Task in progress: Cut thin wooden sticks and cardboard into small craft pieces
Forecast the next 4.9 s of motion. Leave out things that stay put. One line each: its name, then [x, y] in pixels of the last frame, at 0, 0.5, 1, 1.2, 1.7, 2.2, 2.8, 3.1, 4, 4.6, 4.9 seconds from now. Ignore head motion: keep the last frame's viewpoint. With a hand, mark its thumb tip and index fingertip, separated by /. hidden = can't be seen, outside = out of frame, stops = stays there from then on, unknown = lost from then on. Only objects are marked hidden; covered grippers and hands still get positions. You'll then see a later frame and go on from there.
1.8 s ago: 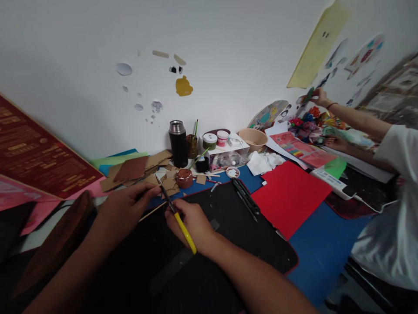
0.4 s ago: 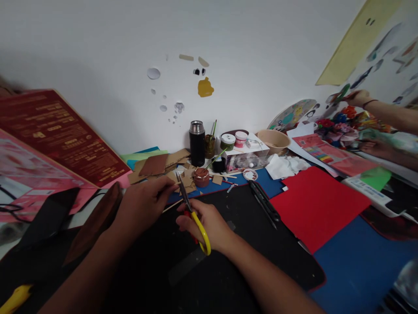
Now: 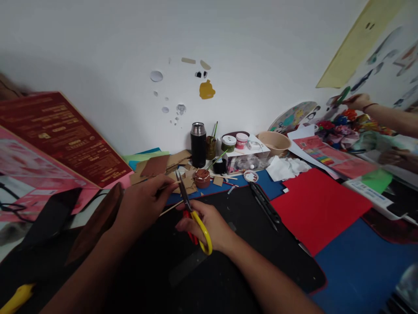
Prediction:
left hand: [173, 184]/[174, 188] [175, 185]/[174, 188] [177, 186]/[178, 189] [177, 187]/[178, 190] [176, 188]/[178, 193] [178, 189]/[180, 197] [181, 188]/[178, 202] [178, 188]/[180, 191] unknown
right hand: [175, 224]/[176, 212] [181, 212]/[181, 208] [179, 215]/[180, 212] [179, 214]/[181, 212] [183, 212]/[191, 220] [185, 214]/[190, 222] [185, 215]/[187, 219] [187, 211]/[189, 217] [188, 216]/[183, 215] [187, 213]/[188, 219] [187, 214]/[189, 220]

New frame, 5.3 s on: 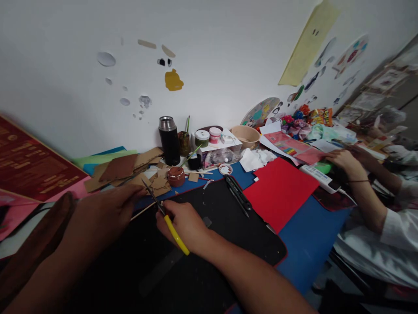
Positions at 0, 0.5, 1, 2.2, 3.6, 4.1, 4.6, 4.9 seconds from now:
left hand: [135, 192]/[142, 193] [142, 190]/[145, 198] [143, 191]/[151, 191] [138, 186]/[146, 186] [144, 192]/[148, 201] [146, 189]/[143, 205] [143, 189]/[146, 197] [141, 191]/[144, 197]
right hand: [157, 217]/[159, 222] [158, 217]/[156, 221] [158, 214]/[160, 219] [145, 220]/[153, 219] [157, 217]/[161, 223] [158, 217]/[162, 223] [150, 219]/[160, 220] [149, 218]/[158, 219]

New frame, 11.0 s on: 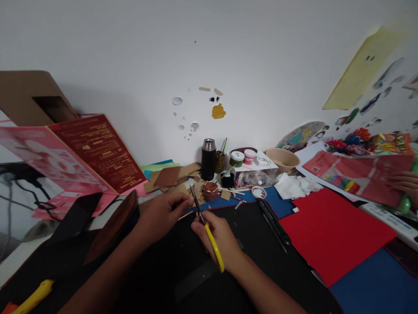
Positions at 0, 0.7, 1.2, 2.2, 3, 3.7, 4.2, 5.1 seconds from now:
scissors with red and yellow handles: [205, 224] [205, 226] [205, 226] [214, 219] [219, 217] [221, 215] [216, 217] [213, 220]
thin wooden stick: [191, 199] [191, 198] [193, 201] [193, 204] [201, 208] [203, 209] [199, 208] [198, 209]
left hand: [192, 200]/[190, 211] [192, 200]/[188, 212] [193, 200]/[189, 213] [198, 205]/[198, 210] [198, 209]/[198, 209] [198, 209]/[196, 214] [198, 206]/[197, 208] [199, 206]/[196, 209]
right hand: [192, 224]/[196, 230] [193, 224]/[198, 234] [189, 223]/[194, 233] [203, 208]/[202, 216] [208, 203]/[208, 214] [212, 201]/[209, 211] [206, 206]/[206, 216] [202, 210]/[202, 217]

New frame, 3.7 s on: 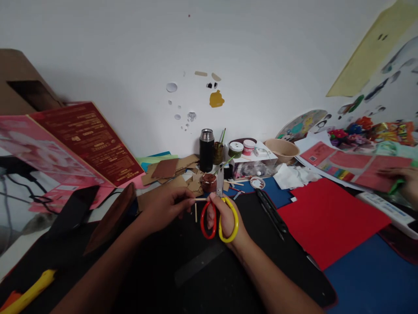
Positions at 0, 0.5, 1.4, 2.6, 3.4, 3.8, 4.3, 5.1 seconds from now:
scissors with red and yellow handles: [219, 206] [214, 208] [211, 211] [209, 211] [223, 209] [229, 217] [231, 216] [234, 216]
thin wooden stick: [201, 200] [197, 199] [196, 200] [196, 200] [186, 207] [190, 211] [183, 206] [172, 198]
short wooden stick piece: [196, 213] [196, 213] [196, 213] [196, 213] [196, 213] [193, 207] [190, 201] [184, 201]
left hand: [196, 200]/[194, 205] [196, 197]/[195, 199] [197, 197]/[194, 200] [198, 200]/[195, 202] [190, 208]/[193, 210] [192, 215]/[193, 214] [184, 207]/[185, 208] [175, 200]/[176, 202]
right hand: [210, 192]/[207, 202] [204, 197]/[204, 207] [199, 201]/[200, 208] [196, 204]/[196, 206] [209, 212]/[213, 216] [222, 220]/[228, 215] [225, 221]/[229, 211] [229, 221]/[229, 210]

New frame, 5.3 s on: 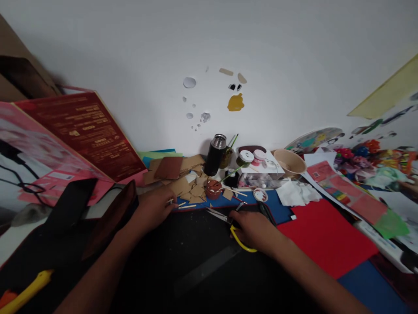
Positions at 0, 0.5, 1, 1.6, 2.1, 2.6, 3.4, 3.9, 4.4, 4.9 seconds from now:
thin wooden stick: [170, 201] [178, 205] [178, 205] [166, 199] [164, 196] [170, 197] [182, 204] [183, 193] [196, 197] [197, 203]
short wooden stick piece: [188, 206] [188, 206] [188, 206] [188, 206] [184, 211] [184, 211] [203, 202] [200, 200] hidden hidden
left hand: [175, 204]/[175, 204] [180, 207]/[182, 207] [180, 207]/[182, 209] [176, 198]/[174, 200] [173, 197]/[170, 201] [177, 195]/[179, 192] [185, 205]/[183, 207] [189, 197]/[192, 189] [200, 203]/[196, 191] [202, 209]/[199, 195]
right hand: [235, 232]/[232, 222] [220, 236]/[220, 231] [195, 223]/[194, 218] [192, 210]/[190, 207] [192, 210]/[190, 210] [191, 212]/[190, 212] [199, 201]/[196, 202] [199, 201]/[196, 202] [199, 200]/[197, 201] [205, 197]/[203, 199]

